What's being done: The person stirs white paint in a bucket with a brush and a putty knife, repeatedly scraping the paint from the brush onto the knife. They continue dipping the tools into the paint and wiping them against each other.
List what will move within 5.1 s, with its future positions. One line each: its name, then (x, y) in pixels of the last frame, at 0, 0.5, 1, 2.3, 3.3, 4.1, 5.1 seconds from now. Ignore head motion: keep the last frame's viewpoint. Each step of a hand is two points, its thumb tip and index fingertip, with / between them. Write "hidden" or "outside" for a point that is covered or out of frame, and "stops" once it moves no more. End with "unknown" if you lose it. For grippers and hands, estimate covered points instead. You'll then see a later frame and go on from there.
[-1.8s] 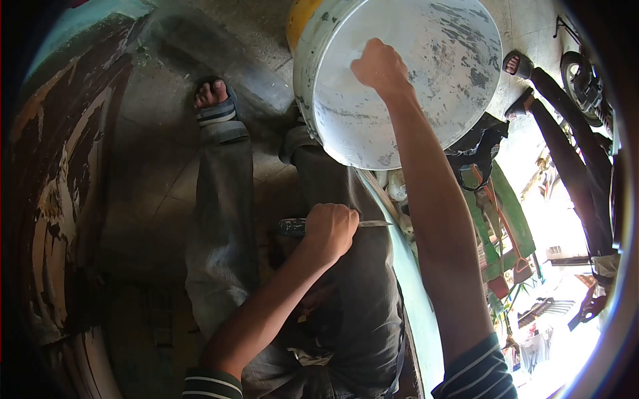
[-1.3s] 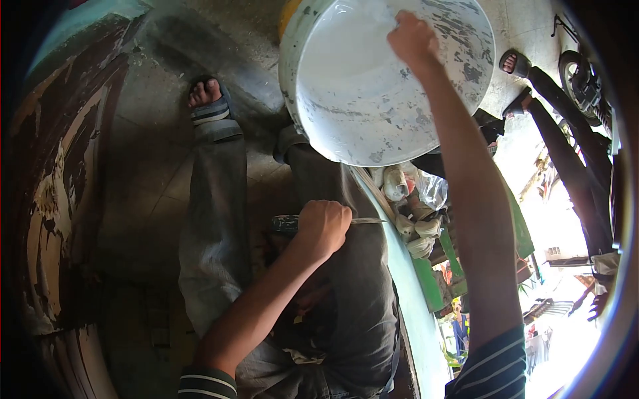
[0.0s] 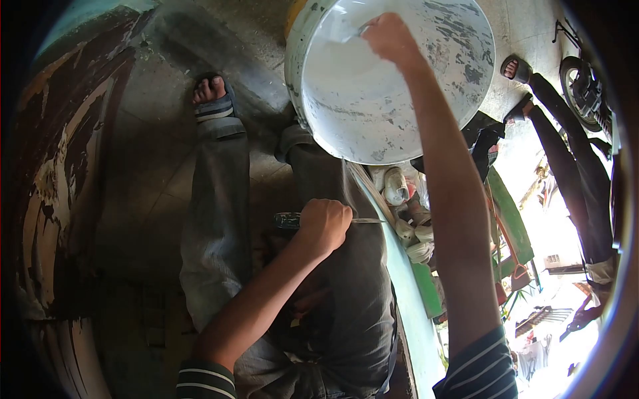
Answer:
paint-covered brush: (349, 35) (381, 55) (385, 18) (355, 35) (383, 62) (344, 72) (401, 46)
right hand: (365, 34)/(366, 32) (387, 74)/(390, 70) (384, 24)/(391, 31) (352, 36)/(359, 35) (388, 72)/(392, 73) (350, 76)/(354, 78) (405, 55)/(407, 57)

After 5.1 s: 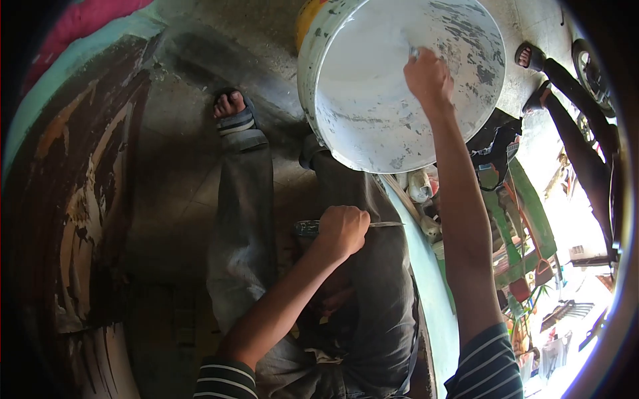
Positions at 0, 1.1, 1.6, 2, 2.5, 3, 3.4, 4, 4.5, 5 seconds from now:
paint-covered brush: (411, 50) (378, 43) (359, 56) (407, 34) (387, 23) (336, 65) (357, 70) (442, 129) (454, 169) (436, 179)
right hand: (416, 59)/(418, 61) (391, 56)/(393, 55) (376, 59)/(376, 59) (414, 41)/(416, 41) (385, 47)/(388, 51) (354, 83)/(355, 78) (385, 78)/(384, 72) (465, 200)/(447, 193) (449, 252)/(434, 233) (439, 250)/(426, 225)

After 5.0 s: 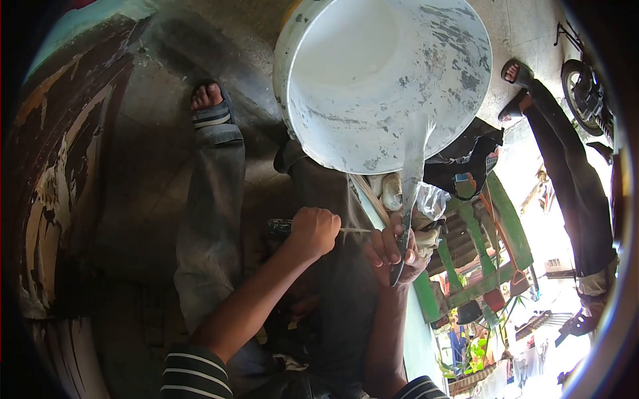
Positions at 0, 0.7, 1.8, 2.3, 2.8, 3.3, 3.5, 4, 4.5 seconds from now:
paint-covered brush: (412, 180) (406, 175) (373, 140) (370, 129) (391, 42) (359, 37) (343, 51) (331, 69) (381, 28)
metal putty knife: (319, 228) (324, 226) (321, 219) (321, 224) (326, 226) (328, 226) (328, 227) (332, 224) (369, 172)
left hand: (327, 231)/(324, 232) (331, 229)/(331, 231) (342, 227)/(342, 229) (333, 229)/(335, 231) (335, 230)/(332, 233) (338, 231)/(334, 232) (336, 232)/(335, 232) (349, 229)/(337, 228) (399, 192)/(368, 199)
right hand: (413, 254)/(400, 228) (412, 266)/(396, 239) (381, 217)/(372, 190) (361, 193)/(373, 193) (404, 68)/(413, 61) (362, 67)/(360, 62) (345, 84)/(343, 79) (351, 89)/(352, 86) (407, 52)/(410, 48)

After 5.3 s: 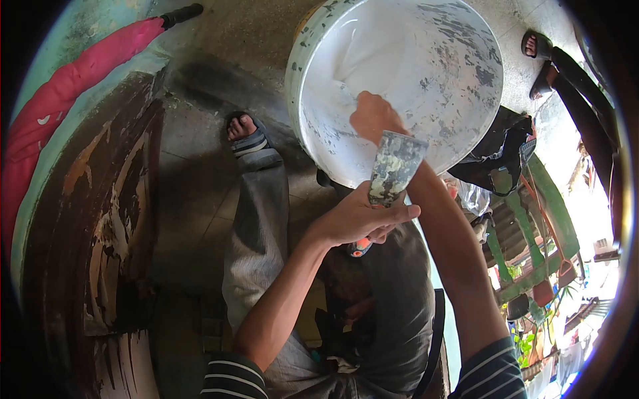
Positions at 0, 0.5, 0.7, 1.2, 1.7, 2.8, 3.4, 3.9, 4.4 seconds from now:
paint-covered brush: (347, 93) (347, 76) (362, 64) (451, 136) (484, 206) (483, 180) (487, 173) (488, 170) (488, 166)
metal putty knife: (385, 192) (391, 193) (390, 190) (395, 204) (390, 241) (386, 227) (390, 223) (390, 222) (392, 217)
left hand: (417, 210)/(388, 216) (421, 216)/(388, 221) (421, 214)/(394, 218) (414, 232)/(388, 232) (397, 283)/(365, 263) (397, 277)/(364, 256) (403, 273)/(369, 254) (405, 272)/(371, 252) (406, 269)/(371, 249)
right hand: (362, 111)/(363, 108) (360, 86)/(368, 84) (376, 92)/(385, 94) (440, 191)/(441, 197) (453, 239)/(455, 238) (448, 218)/(456, 216) (451, 214)/(457, 212) (452, 213)/(459, 210) (451, 211)/(460, 206)

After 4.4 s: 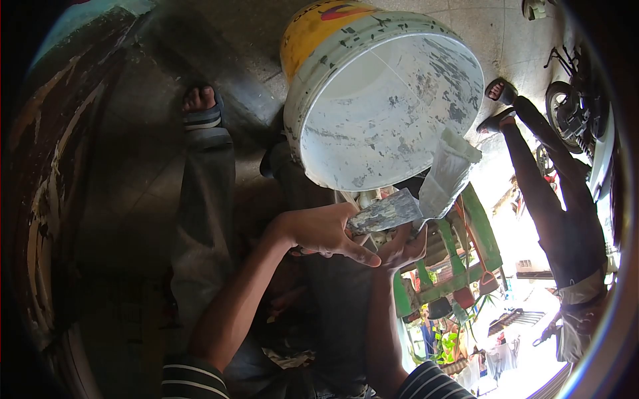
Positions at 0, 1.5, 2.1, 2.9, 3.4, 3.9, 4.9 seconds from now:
paint-covered brush: (442, 187) (387, 153) (376, 88) (363, 83) (371, 95) (407, 201) (373, 202)
metal putty knife: (369, 219) (363, 224) (256, 310) (282, 297) (313, 321) (341, 357) (268, 365)
left hand: (381, 265)/(346, 246) (376, 272)/(344, 250) (284, 335)/(246, 322) (306, 320)/(273, 315) (333, 340)/(303, 336) (351, 367)/(325, 366) (280, 375)/(261, 371)
right hand: (404, 219)/(412, 215) (386, 209)/(386, 203) (380, 117)/(377, 115) (359, 108)/(354, 104) (366, 119)/(361, 118) (386, 233)/(395, 226) (356, 228)/(340, 225)

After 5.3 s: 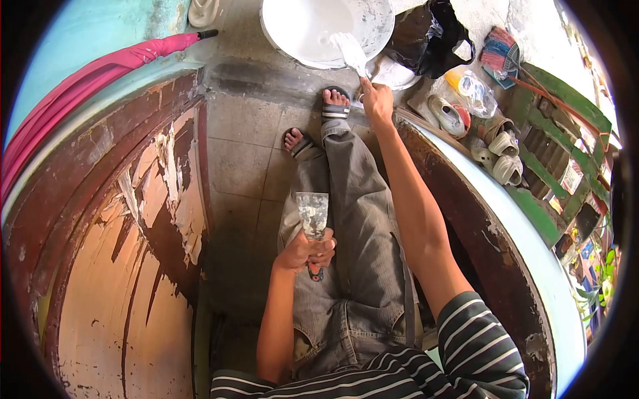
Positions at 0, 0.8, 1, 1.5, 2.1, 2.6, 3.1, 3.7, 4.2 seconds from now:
paint-covered brush: (354, 58) (349, 57) (348, 55) (349, 59) (350, 59) (355, 58) (356, 58) (353, 54) (343, 47)
metal putty knife: (313, 229) (321, 227) (324, 227) (321, 230) (322, 230) (320, 214) (250, 75) (247, 28) (239, 12)
left hand: (332, 245)/(314, 248) (340, 242)/(322, 246) (344, 241)/(324, 247) (341, 244)/(322, 249) (342, 243)/(322, 248) (345, 224)/(325, 233) (266, 52)/(265, 58) (262, 8)/(258, 25) (270, 1)/(258, 8)
right hand: (362, 77)/(363, 95) (357, 77)/(359, 92) (358, 77)/(358, 92) (357, 78)/(358, 95) (359, 79)/(360, 94) (364, 81)/(364, 93) (367, 82)/(363, 101) (368, 77)/(366, 94) (345, 72)/(347, 88)

